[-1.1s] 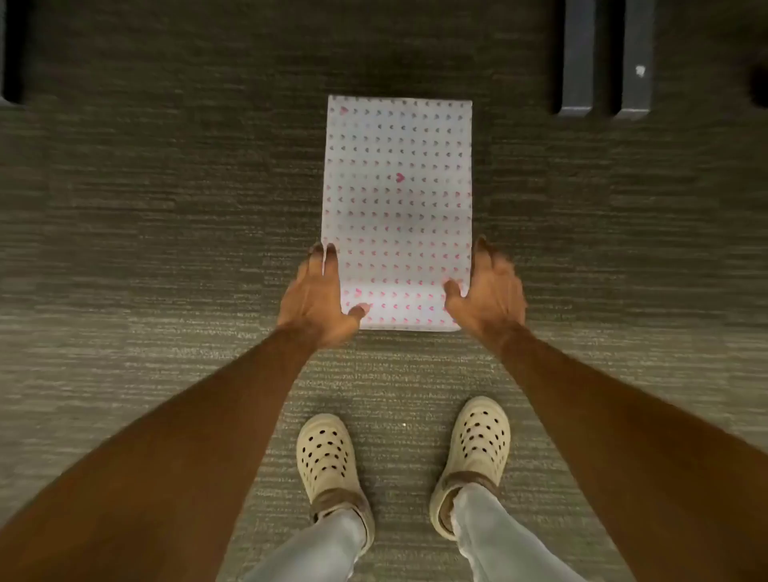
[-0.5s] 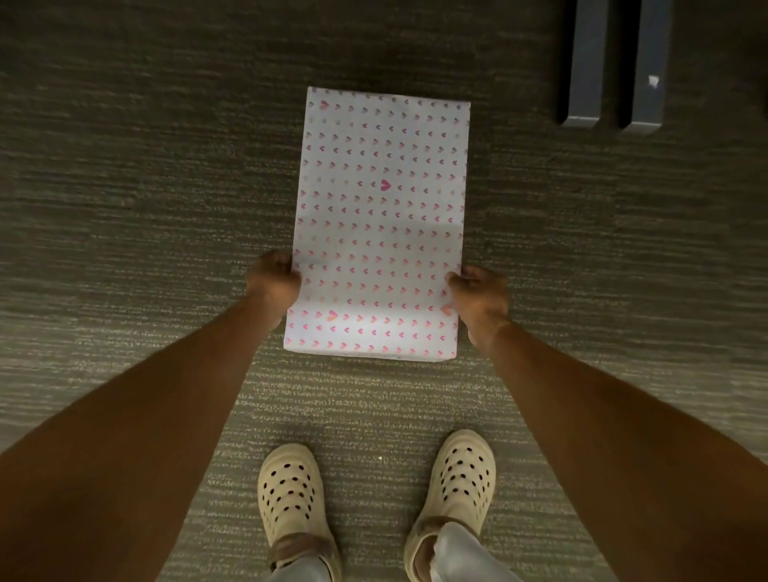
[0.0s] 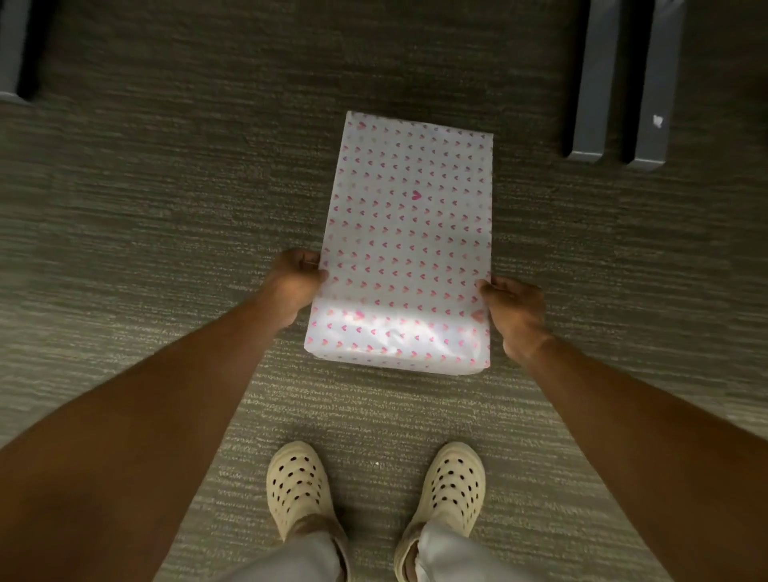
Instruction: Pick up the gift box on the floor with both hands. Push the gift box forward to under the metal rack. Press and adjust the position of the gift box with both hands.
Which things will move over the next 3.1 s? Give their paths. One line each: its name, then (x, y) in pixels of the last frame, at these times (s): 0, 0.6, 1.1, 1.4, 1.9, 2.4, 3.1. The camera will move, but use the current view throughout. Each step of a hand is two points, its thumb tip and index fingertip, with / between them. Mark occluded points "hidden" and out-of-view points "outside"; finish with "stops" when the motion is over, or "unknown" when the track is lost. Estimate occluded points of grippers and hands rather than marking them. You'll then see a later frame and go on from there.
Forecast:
white gift box with pink hearts: (407, 240) (447, 151) (466, 73) (465, 52) (470, 34) (469, 33) (472, 27)
left hand: (325, 266)/(330, 262) (366, 167)/(369, 164) (389, 95)/(392, 91) (390, 72)/(392, 66) (397, 49)/(399, 45) (405, 48)/(396, 47) (446, 1)/outside
right hand: (479, 279)/(477, 277) (523, 179)/(518, 184) (532, 97)/(532, 104) (527, 70)/(531, 76) (528, 48)/(536, 60) (527, 44)/(536, 51) (485, 12)/outside

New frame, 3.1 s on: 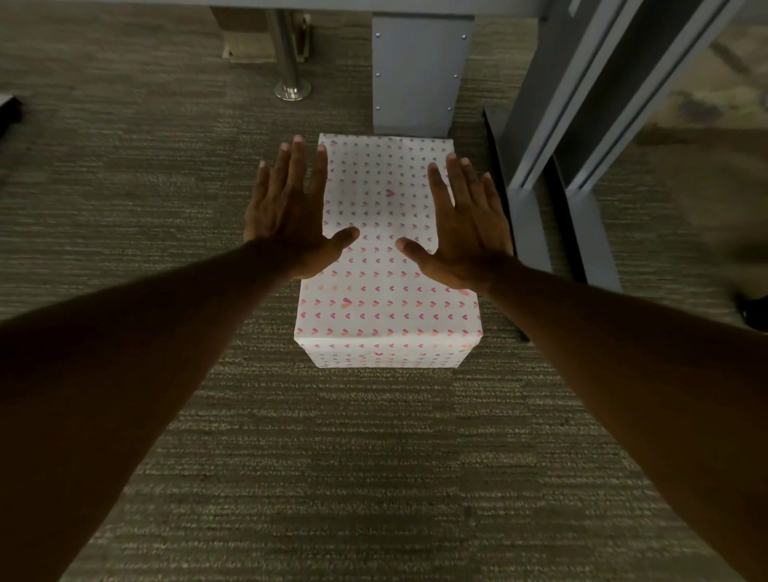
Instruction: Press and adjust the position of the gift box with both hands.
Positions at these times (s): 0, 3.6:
white gift box with pink hearts: (388, 246) (473, 235)
left hand: (353, 224)/(315, 139) (404, 241)/(386, 235)
right hand: (399, 235)/(437, 162) (529, 230)/(538, 229)

